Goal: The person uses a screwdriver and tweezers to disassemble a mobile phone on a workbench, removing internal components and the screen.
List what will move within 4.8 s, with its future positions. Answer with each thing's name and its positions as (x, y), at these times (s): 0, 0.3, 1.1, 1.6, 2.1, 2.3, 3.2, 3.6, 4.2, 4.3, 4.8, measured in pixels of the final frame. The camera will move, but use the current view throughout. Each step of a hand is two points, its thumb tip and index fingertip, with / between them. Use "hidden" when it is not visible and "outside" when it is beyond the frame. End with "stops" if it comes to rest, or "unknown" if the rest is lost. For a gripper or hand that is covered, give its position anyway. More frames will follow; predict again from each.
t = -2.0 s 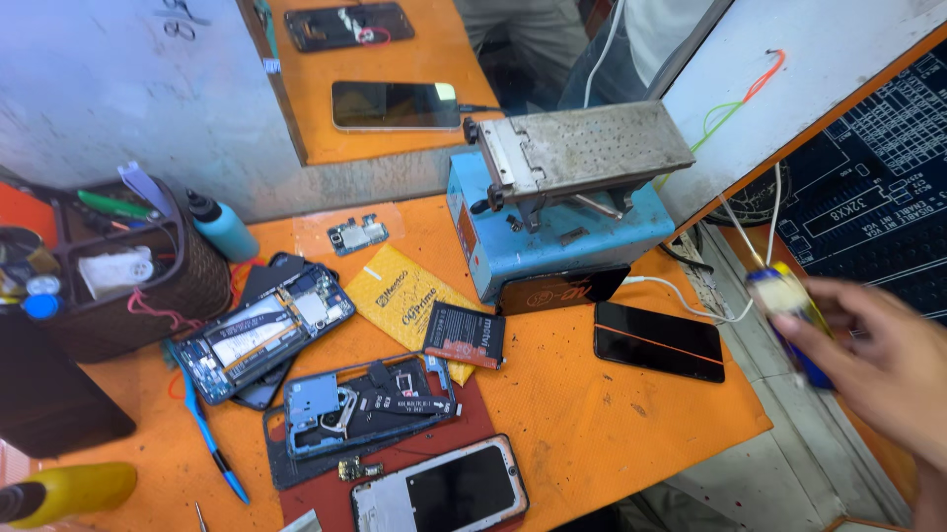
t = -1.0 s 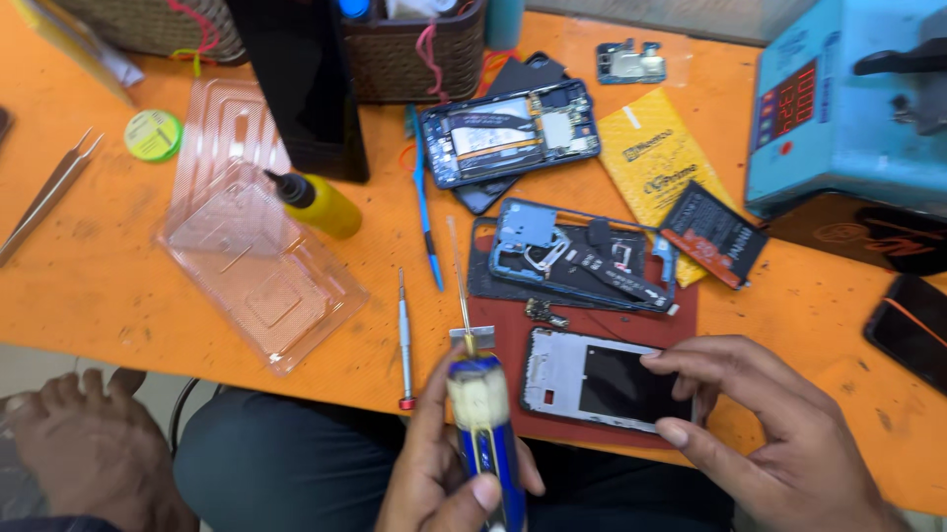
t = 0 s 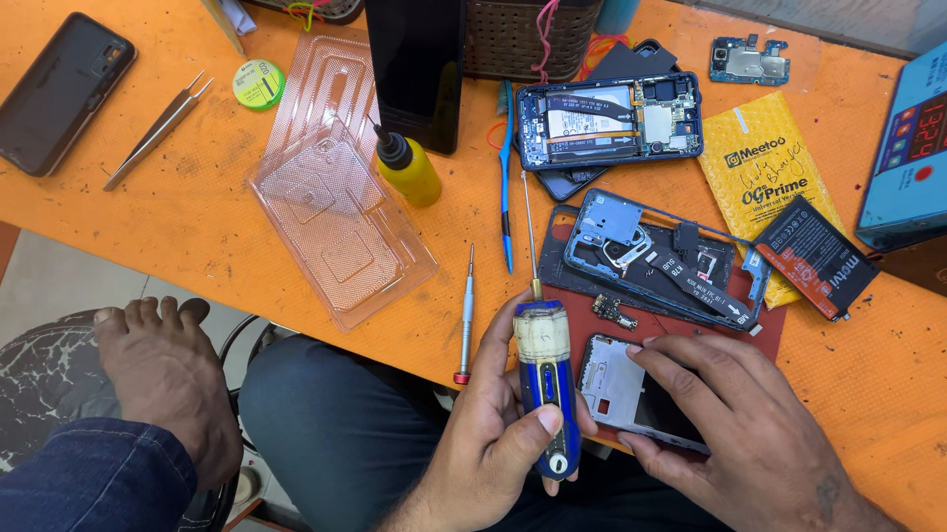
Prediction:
blue electric rotary tool with long metal tip: (546, 375) (524, 404) (563, 531) outside outside outside (542, 499) (535, 491) (521, 470) (515, 469) (513, 460)
silver phone frame with black panel: (651, 393) (650, 390) (678, 393) (683, 387) (678, 385) (679, 385) (678, 386) (677, 398) (660, 407) (660, 401) (665, 400)
left hand: (552, 410)/(522, 298) (529, 418)/(516, 329) (558, 521)/(543, 505) outside/(537, 527) outside/(538, 524) (548, 529)/(536, 516) (545, 506)/(531, 454) (530, 498)/(523, 447) (514, 475)/(516, 426) (507, 487)/(511, 428) (507, 491)/(520, 405)
right hand: (634, 445)/(640, 349) (623, 443)/(629, 363) (601, 414)/(615, 379) (597, 407)/(614, 378) (595, 408)/(611, 376) (595, 409)/(612, 377) (611, 435)/(620, 380) (610, 444)/(622, 395) (599, 453)/(615, 403) stops

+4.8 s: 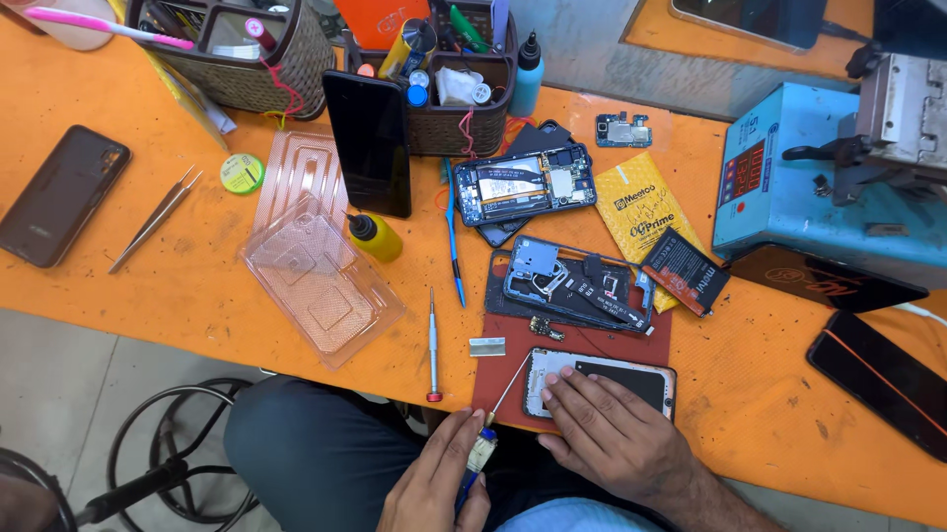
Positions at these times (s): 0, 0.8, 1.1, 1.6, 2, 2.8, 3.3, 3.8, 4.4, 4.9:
blue electric rotary tool with long metal tip: (476, 457) (467, 509) (479, 528) (483, 531) (482, 530) (500, 494) (501, 460) (470, 460) (465, 451) (464, 421)
silver phone frame with black panel: (599, 390) (603, 385) (603, 379) (608, 377) (609, 378) (615, 381) stops
left hand: (474, 485)/(477, 409) (464, 523)/(463, 467) outside/(471, 482) outside/(476, 481) outside/(475, 478) (491, 528)/(489, 451) (499, 491)/(497, 416) (454, 498)/(482, 426) (448, 481)/(479, 418) (446, 455)/(484, 392)
right hand: (545, 436)/(551, 389) (550, 424)/(558, 386) (548, 418)/(558, 380) (540, 414)/(561, 380) (539, 413)/(562, 382) (541, 409)/(567, 383) (581, 423)/(572, 366) (601, 436)/(574, 385) (595, 430)/(576, 384) (593, 430)/(576, 387)

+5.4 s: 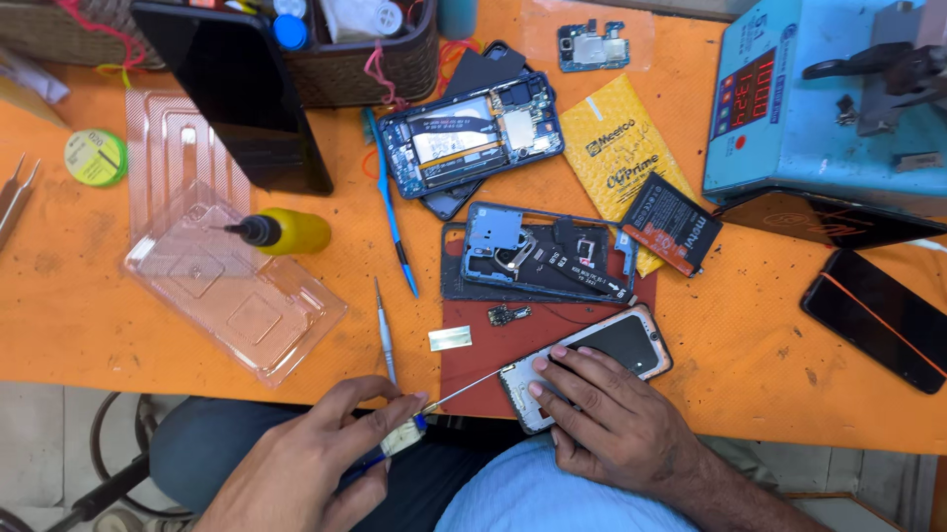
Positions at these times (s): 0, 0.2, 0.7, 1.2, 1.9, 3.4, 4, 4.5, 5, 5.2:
blue electric rotary tool with long metal tip: (397, 439) (404, 431) (411, 422) (417, 416) (416, 424) (416, 457) (404, 460) (397, 462) (405, 452) (414, 443)
left hand: (375, 480)/(416, 402) (385, 472)/(427, 396) (393, 463)/(437, 384) (402, 453)/(447, 380) (396, 464)/(439, 389) (403, 494)/(437, 418) (393, 497)/(425, 417) (387, 497)/(417, 419) (391, 491)/(425, 411) (397, 486)/(433, 406)

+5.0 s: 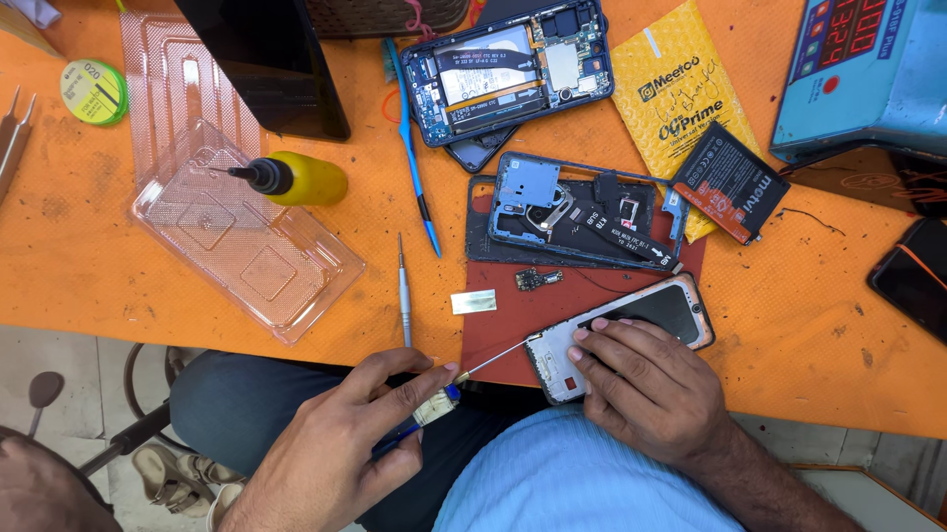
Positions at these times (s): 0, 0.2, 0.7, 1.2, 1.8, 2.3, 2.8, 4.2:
blue electric rotary tool with long metal tip: (428, 412) (438, 404) (463, 391) (477, 379) (495, 368) (520, 360) (532, 357) (552, 350)
left hand: (413, 450)/(450, 371) (419, 446)/(458, 367) (443, 428)/(480, 351) (458, 417)/(495, 339) (476, 404)/(518, 329) (503, 399)/(542, 318) (516, 399)/(553, 317) (538, 391)/(572, 309)
right hand: (592, 376)/(577, 349) (591, 376)/(577, 349) (589, 378)/(574, 350) (589, 379)/(574, 349) (588, 382)/(575, 348) (590, 378)/(580, 346) (588, 375)/(592, 331) (592, 378)/(608, 327)

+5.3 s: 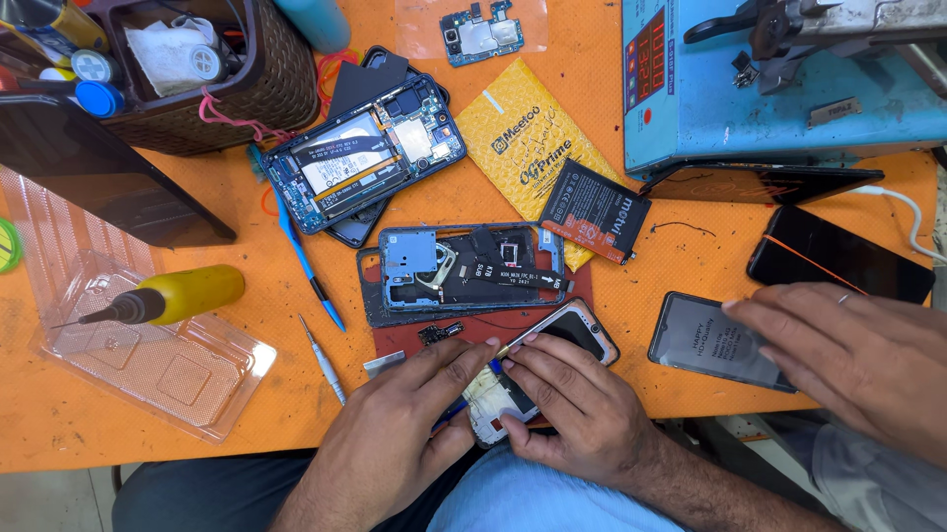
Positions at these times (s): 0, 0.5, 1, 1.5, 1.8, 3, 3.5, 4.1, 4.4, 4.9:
blue electric rotary tool with long metal tip: (473, 389) (460, 397) (409, 437) (356, 480) (345, 491) (446, 410) (472, 391) (360, 471) (398, 448) (430, 476)
left hand: (474, 432)/(482, 347) (458, 436)/(470, 357) (401, 474)/(425, 389) (350, 517)/(371, 431) (340, 527)/(360, 438) (436, 451)/(456, 369) (468, 431)/(481, 346) (359, 455)/(378, 423) (385, 473)/(410, 404) (455, 466)/(454, 438)
right hand: (507, 415)/(511, 365) (505, 414)/(508, 364) (498, 415)/(504, 366) (498, 403)/(497, 369) (494, 401)/(496, 368) (500, 405)/(507, 367) (504, 405)/(510, 370) (511, 401)/(518, 371) (513, 402)/(521, 371) (563, 431)/(561, 407)

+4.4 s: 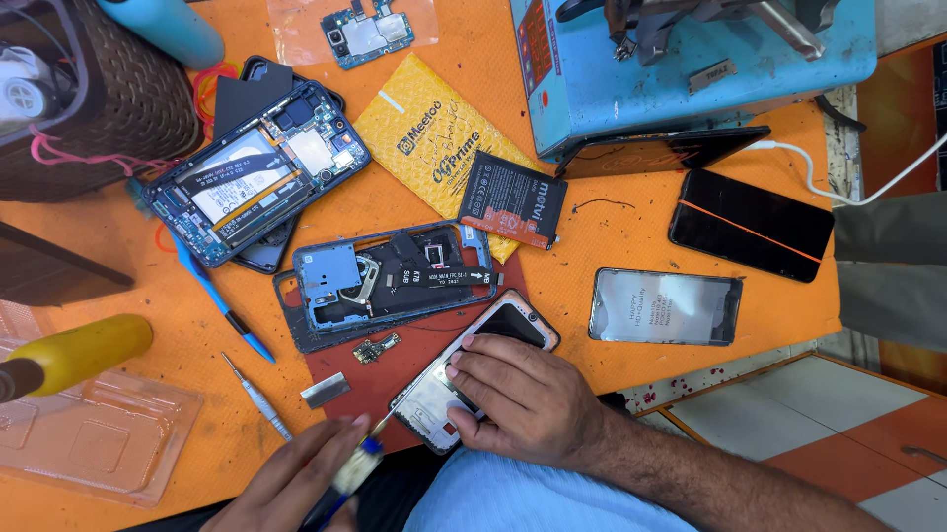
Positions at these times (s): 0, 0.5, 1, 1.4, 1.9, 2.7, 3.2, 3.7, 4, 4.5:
blue electric rotary tool with long metal tip: (351, 473) (387, 496) (438, 503) outside outside outside outside outside outside outside
silver phone frame with black panel: (473, 372) (475, 374) (470, 374) (470, 374) (468, 365) (624, 333) (496, 335) (502, 332) (494, 342) (461, 364)
small black circuit board with thin cable: (376, 349) (376, 349) (376, 349) (376, 349) (376, 349) (539, 339) hidden hidden hidden hidden
left hand: (343, 502)/(356, 426) (410, 481)/(408, 451) (421, 500)/(433, 476) outside/(326, 503) outside outside/(217, 528) outside/(240, 524) outside/(308, 501) outside/(329, 502) outside/(325, 502)
right hand: (456, 405)/(458, 372) (504, 428)/(495, 405) (563, 455)/(584, 421) (639, 346)/(650, 300) (446, 438)/(382, 363) (629, 321)/(611, 302) (511, 373)/(508, 335) (562, 374)/(559, 311) (540, 362)/(546, 321) (430, 453)/(365, 400)

